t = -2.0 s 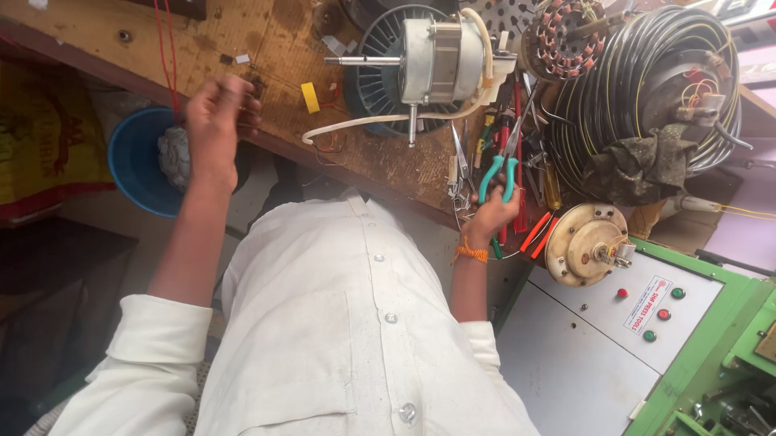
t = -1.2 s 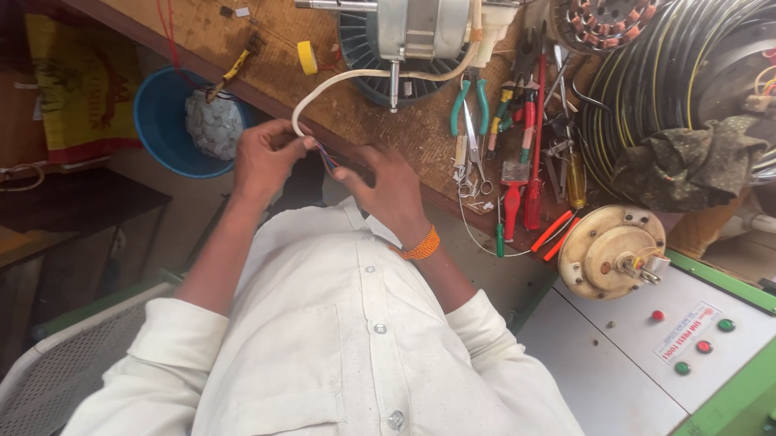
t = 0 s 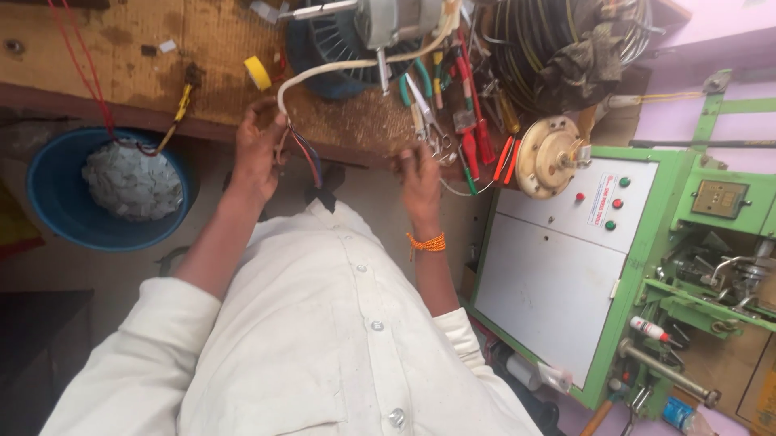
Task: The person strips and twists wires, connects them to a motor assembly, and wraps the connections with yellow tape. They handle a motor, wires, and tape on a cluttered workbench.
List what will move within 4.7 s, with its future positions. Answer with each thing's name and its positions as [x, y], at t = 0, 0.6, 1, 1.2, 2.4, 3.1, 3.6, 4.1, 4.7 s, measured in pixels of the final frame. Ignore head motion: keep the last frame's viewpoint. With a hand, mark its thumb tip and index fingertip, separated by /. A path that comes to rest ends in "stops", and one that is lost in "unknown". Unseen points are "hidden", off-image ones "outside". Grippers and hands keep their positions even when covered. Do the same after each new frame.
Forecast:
white motor cable with coloured wire ends: [313, 71] [316, 89] [324, 86] [324, 84] [306, 64] [316, 58] [320, 63] [305, 57] [325, 58]
left hand: [286, 119]/[277, 107] [310, 134]/[308, 126] [314, 128]/[312, 124] [315, 125]/[318, 119] [305, 122]/[309, 116] [281, 122]/[269, 118] [294, 132]/[298, 132] [271, 125]/[278, 110] [282, 112]/[274, 75]
right hand: [405, 149]/[399, 156] [383, 183]/[377, 188] [382, 181]/[377, 184] [381, 171]/[376, 174] [344, 123]/[347, 122] [301, 162]/[311, 159] [310, 155]/[308, 149] [300, 134]/[293, 127] [295, 102]/[294, 101]

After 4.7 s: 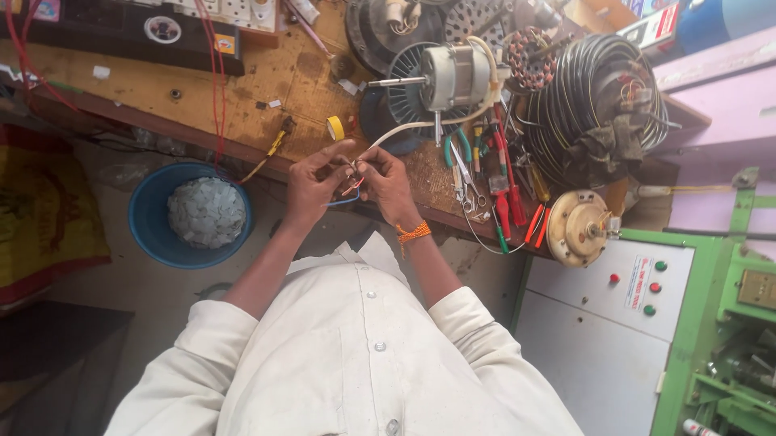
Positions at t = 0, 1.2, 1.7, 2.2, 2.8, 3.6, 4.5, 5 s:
white motor cable with coloured wire ends: [390, 133] [375, 129] [374, 120] [375, 125] [373, 125] [368, 131] [375, 138] [396, 158]
left hand: [352, 169]/[351, 141] [363, 166]/[364, 167] [365, 162]/[373, 152] [357, 175]/[364, 162] [352, 162]/[350, 151] [349, 184]/[361, 166] [373, 196]/[370, 187] [392, 214]/[383, 190]
right hand: [361, 164]/[360, 163] [376, 175]/[365, 175] [379, 164]/[366, 164] [366, 172]/[365, 156] [362, 177]/[366, 154] [376, 188]/[376, 184] [384, 199]/[387, 188] [406, 204]/[406, 196]

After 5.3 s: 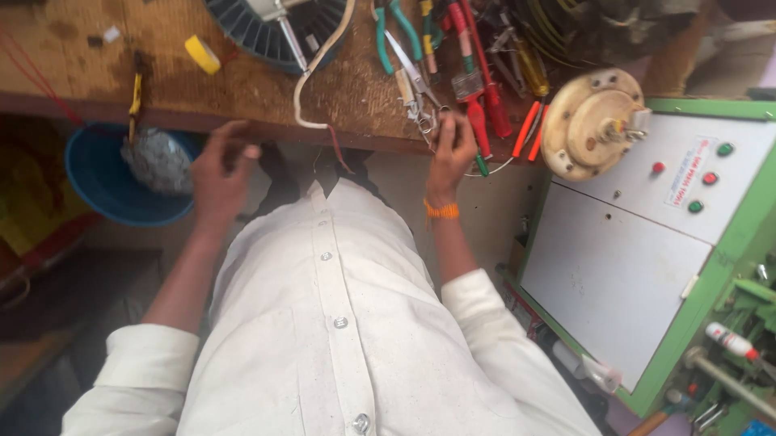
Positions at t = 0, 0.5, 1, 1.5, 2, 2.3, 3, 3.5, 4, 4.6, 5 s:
white motor cable with coloured wire ends: [310, 69] [308, 64] [284, 56] [302, 57] [306, 50] [314, 47] [333, 54] [332, 51] [319, 49] [253, 66] [182, 122]
left hand: [254, 153]/[242, 131] [307, 149]/[309, 136] [339, 108]/[339, 106] [316, 86]/[312, 79] [304, 76]/[296, 68] [308, 70]/[292, 69] [269, 104]/[267, 93] [338, 116]/[330, 112] [313, 127]/[309, 94] [245, 86]/[260, 91] [129, 128]/[101, 119]
right hand: [449, 119]/[439, 121] [352, 136]/[361, 112] [342, 119]/[348, 112] [363, 101]/[367, 98] [341, 110]/[340, 98] [330, 134]/[339, 126] [392, 148]/[388, 161] [341, 130]/[341, 118] [336, 124]/[337, 114] [337, 123]/[338, 116] [403, 161]/[401, 161]

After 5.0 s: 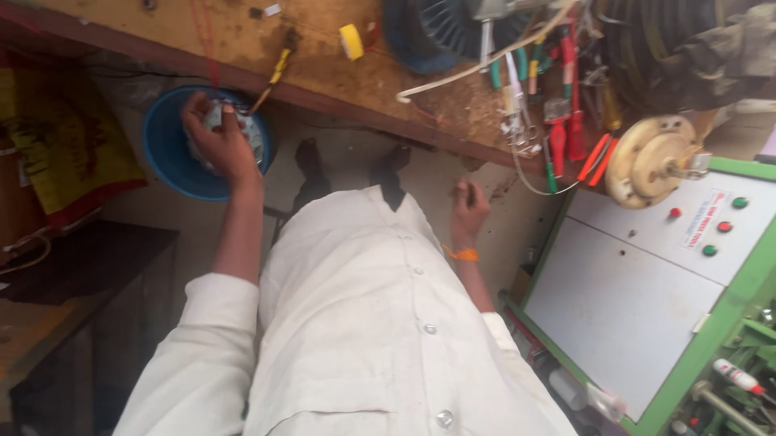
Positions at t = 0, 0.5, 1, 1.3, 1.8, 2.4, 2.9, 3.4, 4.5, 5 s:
red test lead: [200, 36] [233, 99] [305, 144] [346, 209] [374, 288] [611, 350] [442, 273] [445, 267] [431, 260] [439, 288]
red test lead: [210, 36] [239, 100] [311, 146] [363, 210] [387, 294] [619, 351] [443, 274] [446, 268] [450, 265] [455, 268]
left hand: [227, 102]/[203, 88] [255, 132]/[249, 123] [312, 134]/[326, 142] [272, 138]/[291, 143] [145, 135]/[159, 132] [176, 132]/[130, 121] [402, 233]/[412, 218] [414, 243]/[421, 236] [415, 226]/[417, 215] [404, 212]/[407, 210]
right hand: [460, 180]/[457, 179] [470, 243]/[459, 243] [324, 225]/[317, 216] [505, 188]/[487, 168] [588, 298]/[583, 277] [562, 263]/[559, 251] [422, 270]/[421, 259] [417, 252]/[410, 246] [419, 240]/[419, 239] [424, 243]/[422, 243]

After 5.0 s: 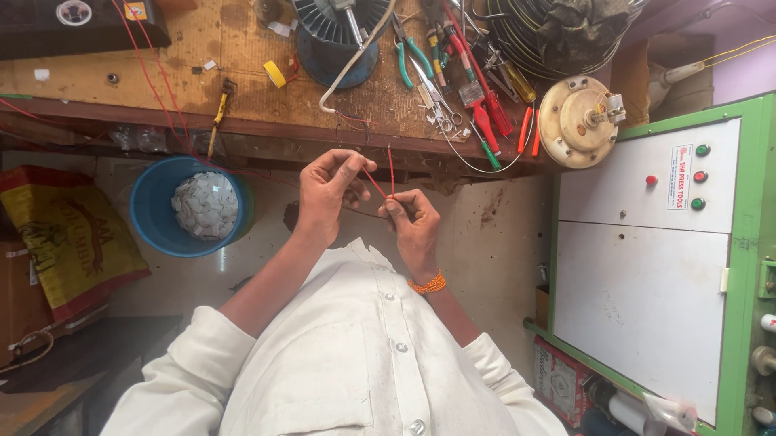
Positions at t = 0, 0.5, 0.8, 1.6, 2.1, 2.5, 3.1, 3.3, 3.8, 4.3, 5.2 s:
red test lead: [375, 183] [360, 181] [361, 191] [350, 204] [467, 195] [483, 212] [444, 153] [394, 166] [468, 147] [494, 156] [490, 144]
red test lead: [392, 172] [376, 171] [369, 182] [361, 184] [479, 195] [499, 212] [473, 155] [423, 158] [498, 127] [521, 150] [520, 141]
left hand: [355, 160]/[361, 163] [338, 151]/[351, 156] [356, 162]/[356, 157] [339, 166]/[348, 153] [165, 1]/outside [166, 10]/[159, 17] [323, 167]/[332, 163] [364, 197]/[368, 184] [332, 191]/[340, 178] [339, 191]/[336, 185] [331, 175]/[298, 144]
right hand: [389, 200]/[390, 202] [382, 200]/[383, 201] [376, 204]/[379, 204] [377, 208]/[376, 215] [463, 211]/[466, 207] [481, 233]/[484, 232] [449, 177]/[455, 177] [411, 189]/[418, 186] [476, 162]/[480, 162] [495, 175]/[498, 175] [492, 167]/[495, 169]

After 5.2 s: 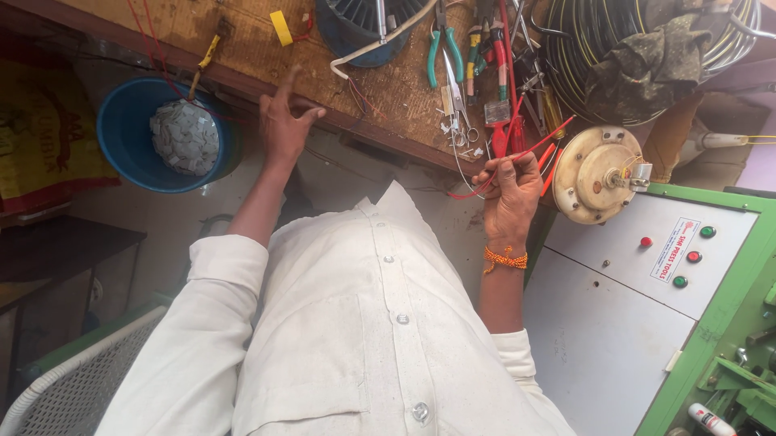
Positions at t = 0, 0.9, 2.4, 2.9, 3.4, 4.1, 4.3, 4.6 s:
red test lead: [512, 131] [361, 155] [331, 137] [339, 128] [349, 115] [357, 113] stops
red test lead: [546, 138] [415, 147] [406, 143] [459, 151] [431, 158] [426, 151] stops
left hand: [325, 113]/[296, 65] [359, 155]/[364, 153] [328, 142]/[334, 136] [337, 135]/[341, 128] [344, 122]/[348, 112] [350, 117]/[355, 109] [350, 114]/[353, 105] [346, 114]/[350, 104]
right hand: [506, 158]/[508, 160] [400, 166]/[406, 163] [415, 161]/[419, 160] [458, 168]/[459, 169] [448, 179]/[450, 170] [440, 166]/[442, 159] stops

